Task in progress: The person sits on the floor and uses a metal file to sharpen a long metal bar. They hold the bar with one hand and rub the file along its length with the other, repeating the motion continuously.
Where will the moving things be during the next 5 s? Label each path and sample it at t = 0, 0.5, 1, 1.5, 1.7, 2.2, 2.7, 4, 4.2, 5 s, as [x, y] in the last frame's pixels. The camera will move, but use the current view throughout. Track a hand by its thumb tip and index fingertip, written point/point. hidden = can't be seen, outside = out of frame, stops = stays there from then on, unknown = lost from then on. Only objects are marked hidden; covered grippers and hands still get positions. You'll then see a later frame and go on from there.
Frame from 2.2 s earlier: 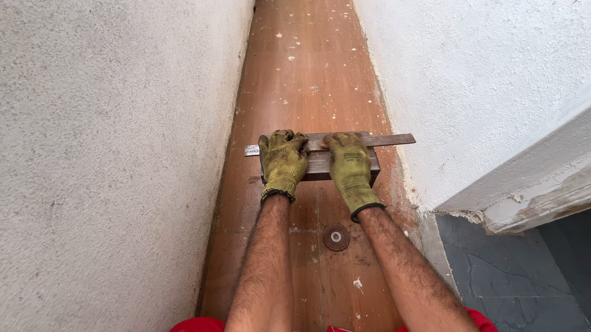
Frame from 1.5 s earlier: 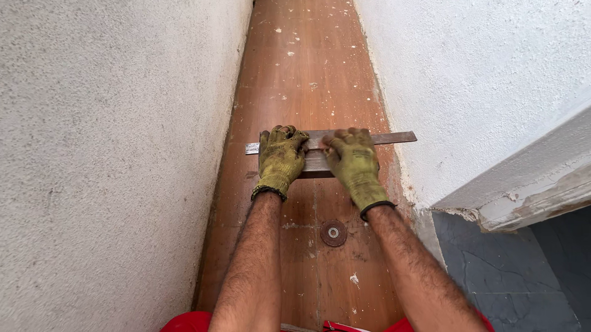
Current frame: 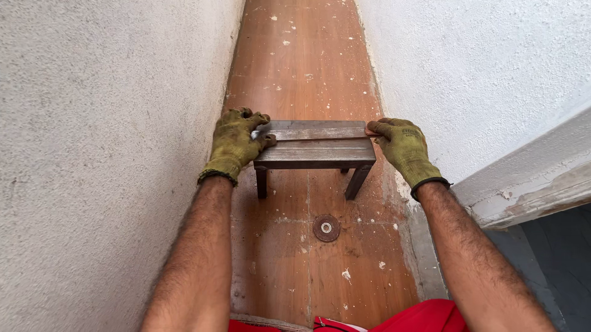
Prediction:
long flat metal bar: [319, 134] [311, 133] [321, 130] [321, 131] [322, 132] [331, 126] [288, 136] [268, 143] [264, 142] [270, 143]
small reddish abrasive piece: [370, 132] [370, 124] [354, 115] [357, 118] [361, 121] [360, 116] [363, 120] [351, 125] [344, 127] [338, 131]
left hand: [273, 146]/[267, 125] [230, 142]/[251, 127] [250, 137]/[251, 135] [259, 143]/[250, 136] [259, 146]/[250, 141] [331, 132]/[328, 121] [285, 140]/[285, 132] [332, 139]/[327, 132] stops
right hand: [371, 138]/[366, 129] [377, 124]/[372, 119] [358, 120]/[353, 114] [360, 136]/[358, 118] [358, 132]/[360, 113] [362, 128]/[363, 110] [367, 132]/[365, 111] [352, 140]/[353, 119] [351, 139]/[350, 117] [346, 144]/[345, 120]

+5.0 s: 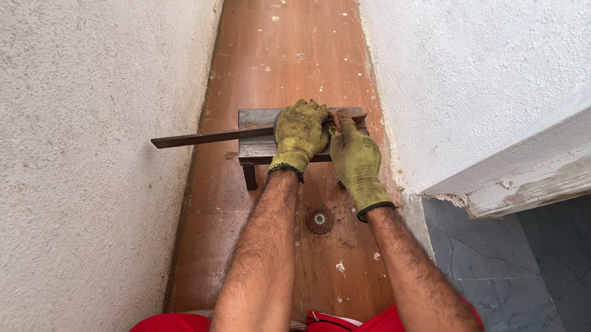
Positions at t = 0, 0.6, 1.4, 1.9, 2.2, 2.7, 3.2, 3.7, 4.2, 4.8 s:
long flat metal bar: [260, 131] [259, 133] [258, 130] [259, 131] [256, 130] [255, 129] [271, 135] [272, 133] [303, 126] [304, 130]
small reddish abrasive piece: [335, 119] [337, 122] [354, 117] [354, 112] [326, 112] [342, 113] [275, 131] [280, 125] [342, 115] [346, 118]
left hand: [329, 128]/[323, 119] [328, 127]/[322, 120] [330, 122]/[321, 117] [329, 125]/[318, 118] [329, 122]/[321, 115] [332, 125]/[323, 118] [269, 136]/[265, 129] [271, 138]/[266, 131] [299, 131]/[295, 126] [225, 145]/[218, 145]
right hand: [344, 134]/[344, 108] [346, 129]/[345, 104] [353, 134]/[352, 111] [345, 122]/[345, 106] [344, 120]/[345, 108] [345, 132]/[346, 110] [286, 142]/[290, 113] [291, 141]/[286, 113] [343, 130]/[345, 111] [349, 130]/[353, 111]

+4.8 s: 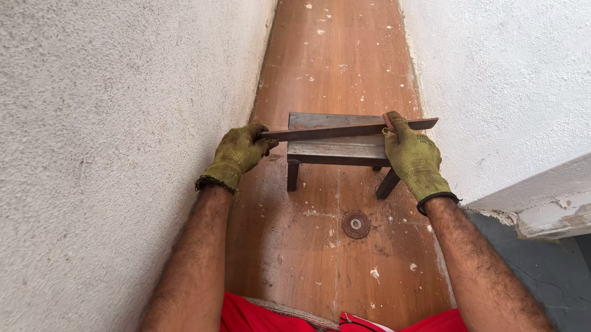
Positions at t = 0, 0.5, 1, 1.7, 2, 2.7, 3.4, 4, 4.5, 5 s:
long flat metal bar: [348, 131] [354, 131] [355, 134] [356, 137] [354, 136] [354, 135] [349, 121] [360, 122] [355, 120] [353, 120]
small reddish abrasive piece: [388, 122] [388, 121] [374, 123] [392, 127] [387, 125] [435, 118] [368, 123] [306, 128] [288, 133] [305, 127]
left hand: [276, 142]/[269, 143] [280, 146]/[275, 142] [283, 148]/[275, 144] [283, 150]/[275, 146] [283, 150]/[277, 144] [284, 147]/[278, 143] [283, 144]/[286, 143] [282, 144]/[286, 138] [287, 145]/[288, 145] [288, 145]/[291, 148]
right hand: [391, 132]/[395, 114] [384, 131]/[383, 116] [373, 136]/[377, 119] [385, 127]/[387, 126] [388, 135]/[385, 125] [433, 119]/[438, 106] [367, 133]/[371, 116] [305, 151]/[313, 124] [295, 142]/[302, 159] [298, 139]/[303, 155]

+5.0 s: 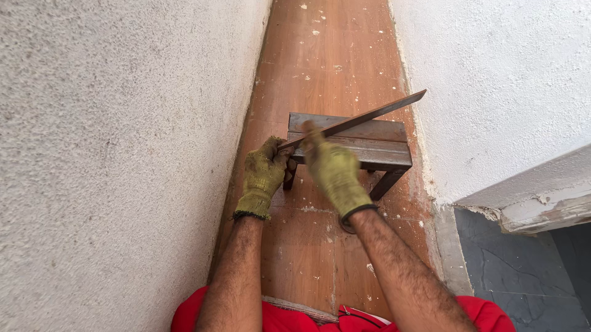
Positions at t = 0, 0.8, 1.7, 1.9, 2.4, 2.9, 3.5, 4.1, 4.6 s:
long flat metal bar: [352, 123] [341, 128] [342, 130] [338, 129] [349, 125] [357, 120] [361, 124] stops
small reddish abrasive piece: [304, 128] [432, 91] [415, 89] [354, 118] [351, 117] [284, 122] [281, 125] [304, 129] [367, 118]
left hand: [287, 146]/[289, 148] [264, 142]/[266, 140] [268, 147]/[271, 145] [269, 143]/[272, 145] [285, 137]/[286, 137] [292, 133]/[291, 129] [289, 135]/[293, 127] [290, 136]/[290, 133] [297, 133]/[291, 127]
right hand: [297, 139]/[300, 155] [429, 104]/[441, 77] [422, 94]/[419, 80] [360, 125]/[356, 112] [345, 123]/[341, 118] [295, 122]/[290, 114] [293, 131]/[282, 117] [308, 135]/[301, 122] [369, 123]/[363, 113]

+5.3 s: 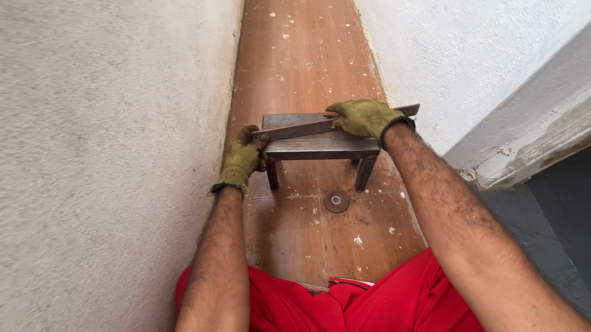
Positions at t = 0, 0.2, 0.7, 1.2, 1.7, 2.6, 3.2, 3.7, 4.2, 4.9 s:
small reddish abrasive piece: [331, 114] [337, 125] [328, 118] [345, 116] [343, 116] [323, 114] [311, 118] [321, 117] [345, 115] [364, 114]
left hand: [268, 138]/[263, 132] [275, 138]/[268, 133] [314, 130]/[302, 104] [311, 129]/[305, 121] [312, 126]/[301, 121] [308, 131]/[299, 124] stops
right hand: [334, 123]/[332, 115] [337, 128]/[334, 115] [334, 123]/[327, 111] [339, 122]/[334, 112] [350, 125]/[345, 109] [329, 117]/[321, 106] [323, 113]/[320, 111] [321, 119]/[317, 110] [338, 109]/[338, 114] [328, 128]/[321, 120]

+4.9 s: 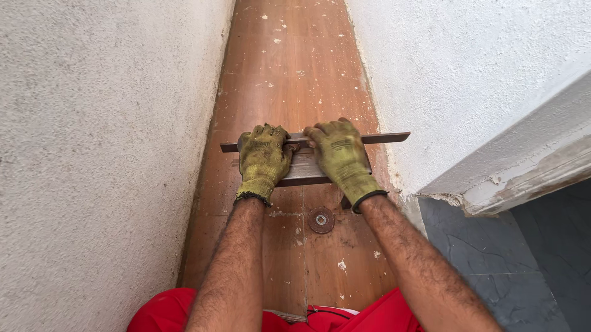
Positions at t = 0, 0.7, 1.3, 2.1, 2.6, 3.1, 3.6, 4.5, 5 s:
small reddish abrasive piece: [352, 133] [373, 135] [360, 134] [381, 134] [362, 137] [361, 140] [353, 137] [311, 141] [306, 141]
right hand: [314, 144]/[307, 136] [378, 155]/[376, 123] [364, 154]/[379, 125] [358, 147]/[377, 128] [360, 158]/[368, 123] [359, 168]/[365, 130] [342, 168]/[340, 130] [313, 166]/[308, 143] [306, 169]/[305, 133]

